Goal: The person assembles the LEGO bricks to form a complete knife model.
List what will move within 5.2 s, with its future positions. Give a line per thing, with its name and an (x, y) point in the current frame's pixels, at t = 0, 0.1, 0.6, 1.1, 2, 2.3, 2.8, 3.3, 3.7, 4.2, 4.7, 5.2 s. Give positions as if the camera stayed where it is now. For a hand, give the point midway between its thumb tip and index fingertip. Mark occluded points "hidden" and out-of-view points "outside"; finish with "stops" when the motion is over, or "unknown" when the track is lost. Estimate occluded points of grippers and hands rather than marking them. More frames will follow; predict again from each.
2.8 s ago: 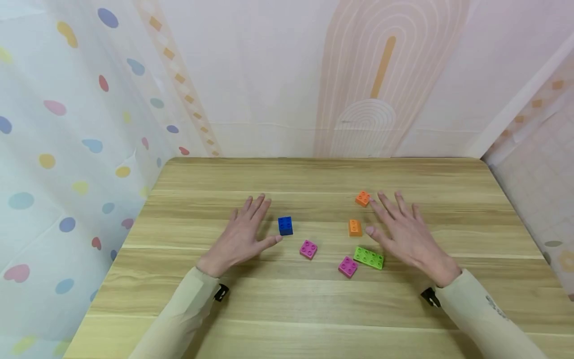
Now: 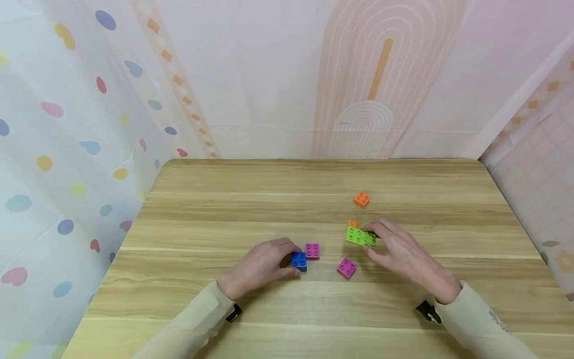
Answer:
blue square brick: (299, 261) (303, 264) (312, 267) (311, 268) (310, 274) stops
long lime green brick: (361, 236) (359, 237) (347, 244) (327, 256) (312, 263) stops
left hand: (288, 262) (291, 264) (300, 267) (291, 260) (291, 263) (292, 264) (291, 264) (291, 264) (291, 265) (291, 266) stops
right hand: (349, 238) (347, 239) (335, 246) (315, 255) (301, 262) (303, 263) (301, 262) (301, 263) stops

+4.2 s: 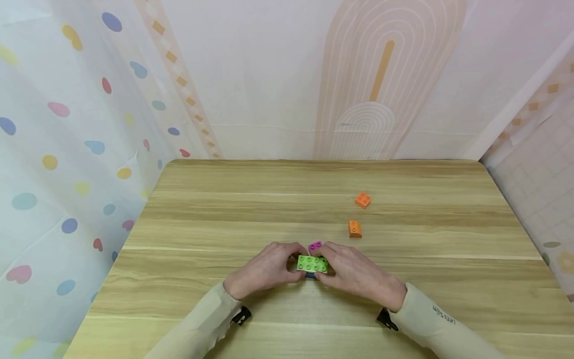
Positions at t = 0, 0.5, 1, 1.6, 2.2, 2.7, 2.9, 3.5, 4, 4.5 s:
right hand: (301, 265) (301, 264) (301, 266) (301, 265) (306, 267) (306, 267) (306, 268) (321, 262) (331, 267) (333, 258)

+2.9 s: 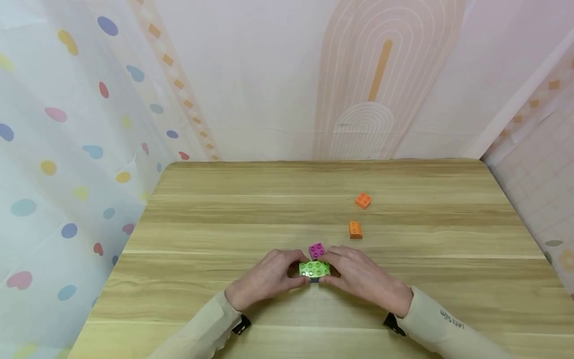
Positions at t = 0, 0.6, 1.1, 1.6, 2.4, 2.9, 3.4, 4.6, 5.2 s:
magenta square brick: hidden (348, 267) (349, 269) (349, 261) (331, 259) (323, 262) (320, 265) stops
right hand: (307, 270) (322, 264) (332, 269) (333, 259) (314, 257) (307, 262) (303, 263) stops

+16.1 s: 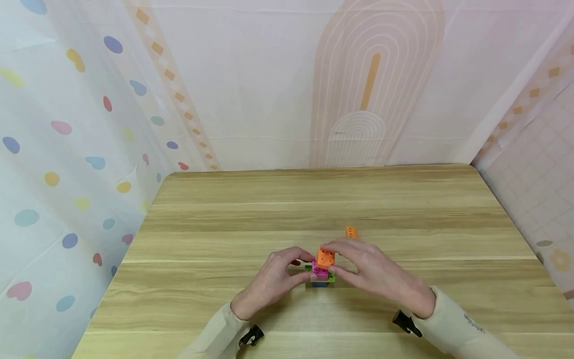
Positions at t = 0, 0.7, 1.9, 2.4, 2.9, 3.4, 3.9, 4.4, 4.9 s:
right hand: (311, 258) (307, 266) (305, 267) (305, 266) (310, 263) (311, 265) (324, 246) (334, 232) (334, 232)

